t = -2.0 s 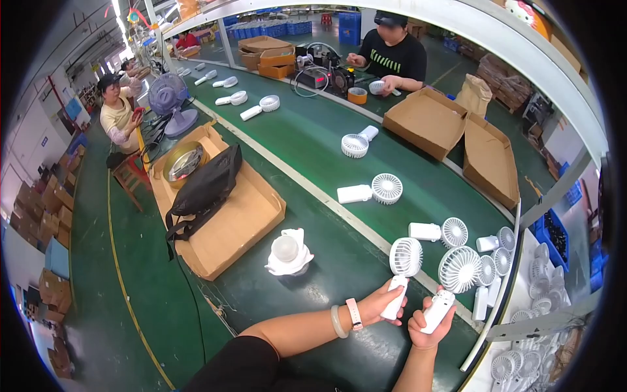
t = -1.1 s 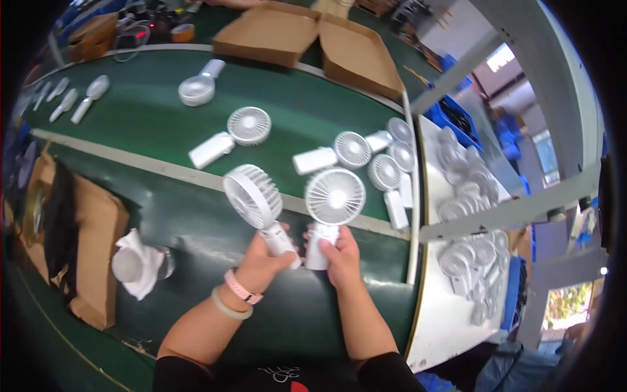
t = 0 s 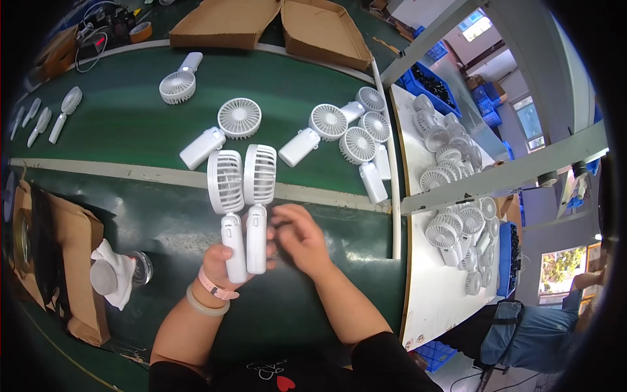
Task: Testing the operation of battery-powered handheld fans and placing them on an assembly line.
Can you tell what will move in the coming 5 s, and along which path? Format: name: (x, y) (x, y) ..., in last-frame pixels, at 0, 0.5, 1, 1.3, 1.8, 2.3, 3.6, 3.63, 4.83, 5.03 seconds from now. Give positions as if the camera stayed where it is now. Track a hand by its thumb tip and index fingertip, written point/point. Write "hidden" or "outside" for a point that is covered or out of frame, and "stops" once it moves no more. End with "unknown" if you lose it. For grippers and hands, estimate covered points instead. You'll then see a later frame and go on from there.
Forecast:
white handheld fan: (229, 211) (241, 229) (239, 224) (231, 221) (223, 219) (221, 218) (227, 218) (227, 219) (335, 219) (333, 219)
white handheld fan: (259, 204) (275, 222) (271, 214) (263, 212) (253, 207) (252, 206) (256, 202) (255, 202) (308, 208) (306, 208)
white handheld fan: (224, 130) (231, 128) (262, 139) (314, 174) (314, 194) (321, 190) (307, 201) (307, 201) (281, 204) (280, 206)
left hand: (227, 251)/(263, 211) (249, 285)/(279, 241) (249, 277)/(277, 236) (244, 273)/(271, 228) (242, 268)/(262, 220) (239, 267)/(259, 219) (256, 263)/(260, 216) (256, 264)/(259, 215) (283, 272)/(282, 225) (283, 272)/(281, 225)
right hand: (276, 238)/(276, 208) (215, 160)/(218, 138) (276, 167)/(288, 146) (335, 202)/(307, 187) (341, 218)/(301, 209) (338, 209)/(305, 196) (297, 226)/(297, 206) (297, 226)/(297, 205) (348, 240)/(294, 218) (346, 239)/(293, 216)

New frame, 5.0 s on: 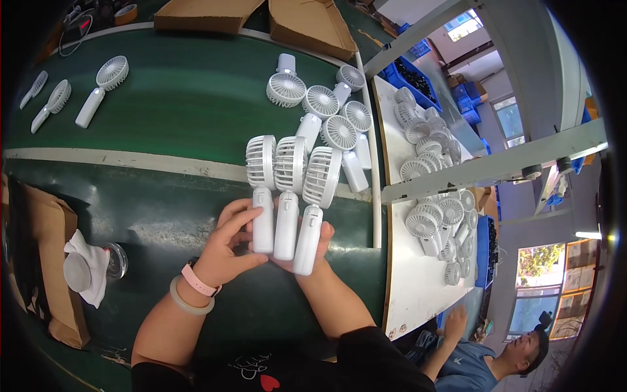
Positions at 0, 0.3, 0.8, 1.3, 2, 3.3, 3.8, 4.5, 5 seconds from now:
white handheld fan: (315, 206) (311, 204) (393, 275) (408, 274) (415, 277) stops
white handheld fan: (287, 194) (285, 193) (406, 261) (420, 259) stops
white handheld fan: (262, 190) (269, 191) (426, 255) (430, 256) stops
white handheld fan: (286, 83) (286, 83) (286, 83) (286, 83) (305, 86) (243, 193) (236, 197) (242, 203) (244, 204)
white handheld fan: (316, 113) (316, 113) (316, 113) (316, 113) (316, 113) (322, 108) (296, 172) (312, 170) (311, 171)
left hand: (265, 260)/(263, 211) (254, 248)/(260, 224) (246, 230)/(250, 218) (248, 227)/(251, 216) (251, 232)/(256, 221) (207, 204)/(250, 203) (241, 244)/(241, 204) (250, 239)/(249, 206) (250, 238)/(250, 206)
right hand: (331, 224)/(275, 201) (316, 234)/(280, 207) (392, 299)/(416, 277) (402, 273)/(428, 257) (288, 107)/(293, 67) (285, 133)/(295, 130) (314, 208)/(292, 181) (308, 221)/(295, 192) (313, 219)/(298, 184)

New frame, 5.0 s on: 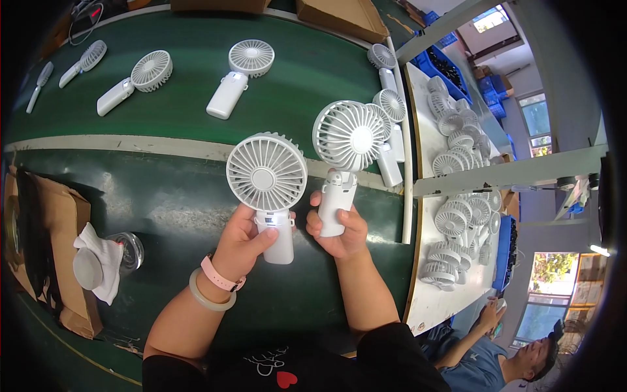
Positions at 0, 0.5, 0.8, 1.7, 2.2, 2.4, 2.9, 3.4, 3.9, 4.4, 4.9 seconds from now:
white handheld fan: (269, 192) (265, 190) (263, 186) (236, 188) (240, 189) (247, 187) (248, 183) (227, 184) (228, 179) (237, 185) (242, 185)
white handheld fan: (344, 161) (343, 161) (343, 164) (324, 172) (326, 174) (325, 174) (275, 177) (257, 168) (256, 166) (265, 171) (269, 173)
white handheld fan: (385, 152) (385, 152) (385, 152) (385, 152) (385, 152) (385, 152) (385, 152) (358, 139) (336, 167) (333, 174) (329, 177)
left hand: (276, 231)/(276, 195) (272, 225)/(273, 192) (269, 222)/(268, 191) (275, 240)/(269, 215) (275, 242)/(265, 211) (274, 244)/(272, 198) (240, 235)/(262, 188) (248, 238)/(251, 178) (248, 235)/(249, 179) (257, 244)/(253, 183) (263, 245)/(262, 194)
right hand: (344, 212)/(328, 173) (364, 197)/(326, 177) (362, 187)/(321, 189) (314, 203)/(313, 177) (317, 201)/(313, 180) (311, 199)/(311, 179) (338, 170)/(349, 153) (369, 159)/(351, 151) (359, 188)/(319, 182) (315, 203)/(314, 181) (311, 206)/(309, 183)

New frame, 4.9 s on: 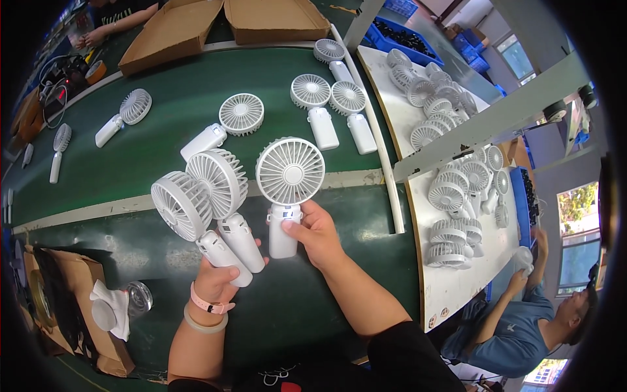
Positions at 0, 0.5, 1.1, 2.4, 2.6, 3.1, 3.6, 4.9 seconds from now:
white handheld fan: (197, 225) (195, 225) (186, 237) (194, 241) (291, 256) (321, 213) (329, 218) hidden
white handheld fan: (226, 206) (222, 204) (214, 224) (223, 215) (276, 210) (291, 200) (294, 203) hidden
white handheld fan: (288, 192) (290, 190) (247, 205) (239, 193) (258, 173) (263, 198) (261, 201) hidden
left hand: (239, 271)/(235, 224) (239, 269)/(232, 222) (214, 290)/(241, 235) (243, 287)/(244, 221) (286, 281)/(257, 225) (273, 271)/(256, 227) (269, 279)/(265, 249) (257, 266)/(260, 233)
right hand: (283, 223)/(279, 201) (285, 221)/(281, 199) (264, 261)/(255, 215) (276, 229)/(280, 197) (263, 295)/(252, 234) (336, 229)/(275, 212) (345, 243)/(276, 215) (491, 193)/(487, 193)

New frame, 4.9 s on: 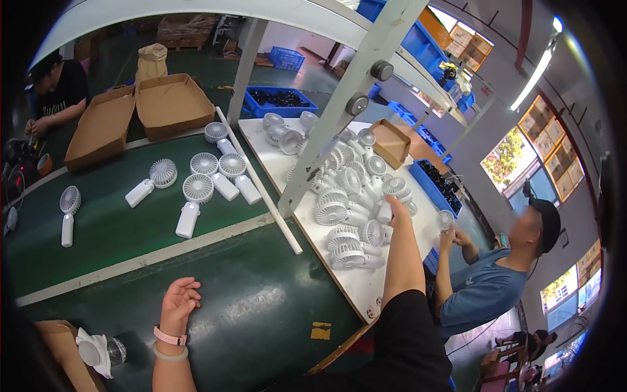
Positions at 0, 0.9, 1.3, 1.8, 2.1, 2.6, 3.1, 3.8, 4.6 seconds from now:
white handheld fan: (392, 199) (212, 226) (160, 203) (117, 120) stops
white handheld fan: (154, 180) (154, 180) (154, 180) (174, 173) (138, 204) (169, 262) (169, 261) (166, 272) (161, 267)
white handheld fan: (195, 201) (195, 201) (195, 201) (195, 201) (195, 201) (195, 201) (195, 201) (195, 201) (177, 197)
left hand: (194, 302)/(191, 279) (205, 294)/(203, 277) (206, 290)/(205, 277) (202, 294)/(201, 283) (197, 293)/(195, 281) (196, 296)/(180, 270) (179, 289)/(177, 271) (185, 291)/(177, 272) (181, 289)/(171, 274)
right hand: (385, 193)/(385, 195) (219, 228)/(206, 246) (151, 203)/(151, 220) (147, 192)/(160, 188) (159, 222)/(161, 188) (186, 278)/(183, 268) (186, 265)/(185, 269) (189, 264)/(185, 267) (188, 217)/(196, 201)

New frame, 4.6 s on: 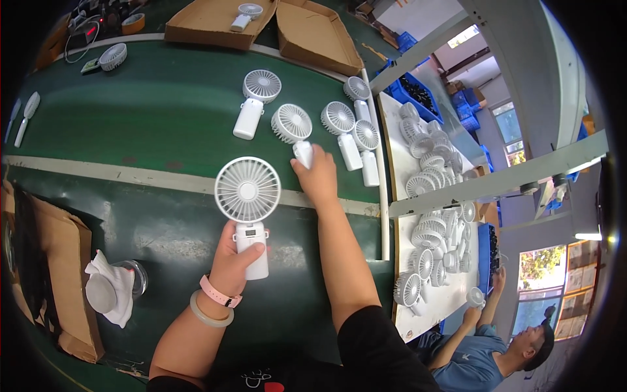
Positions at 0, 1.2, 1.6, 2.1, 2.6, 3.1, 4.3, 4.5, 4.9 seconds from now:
white handheld fan: (250, 211) (228, 203) (221, 211) (220, 213) (221, 211) (228, 215) (222, 214) (220, 212) (217, 217)
white handheld fan: (296, 134) (314, 200) (299, 198) (300, 199) (301, 197) (279, 202) (263, 210) stops
white handheld fan: (257, 100) (257, 100) (257, 100) (257, 100) (257, 100) (257, 100) (302, 138) (307, 199) (314, 201)
left hand: (260, 245)/(253, 219) (260, 249)/(254, 230) (264, 259)/(254, 240) (261, 265)/(248, 238) (256, 262)/(249, 228) (255, 269)/(260, 216) (236, 270)/(257, 222) (234, 268)/(256, 220) (247, 278)/(259, 226)
right hand: (294, 162)/(310, 149) (310, 248)/(292, 201) (291, 223)/(288, 202) (287, 224)/(285, 201) (287, 223)/(287, 198) (271, 247)/(276, 211) (323, 172)/(299, 161) (320, 243)/(297, 215) (318, 245)/(298, 217)

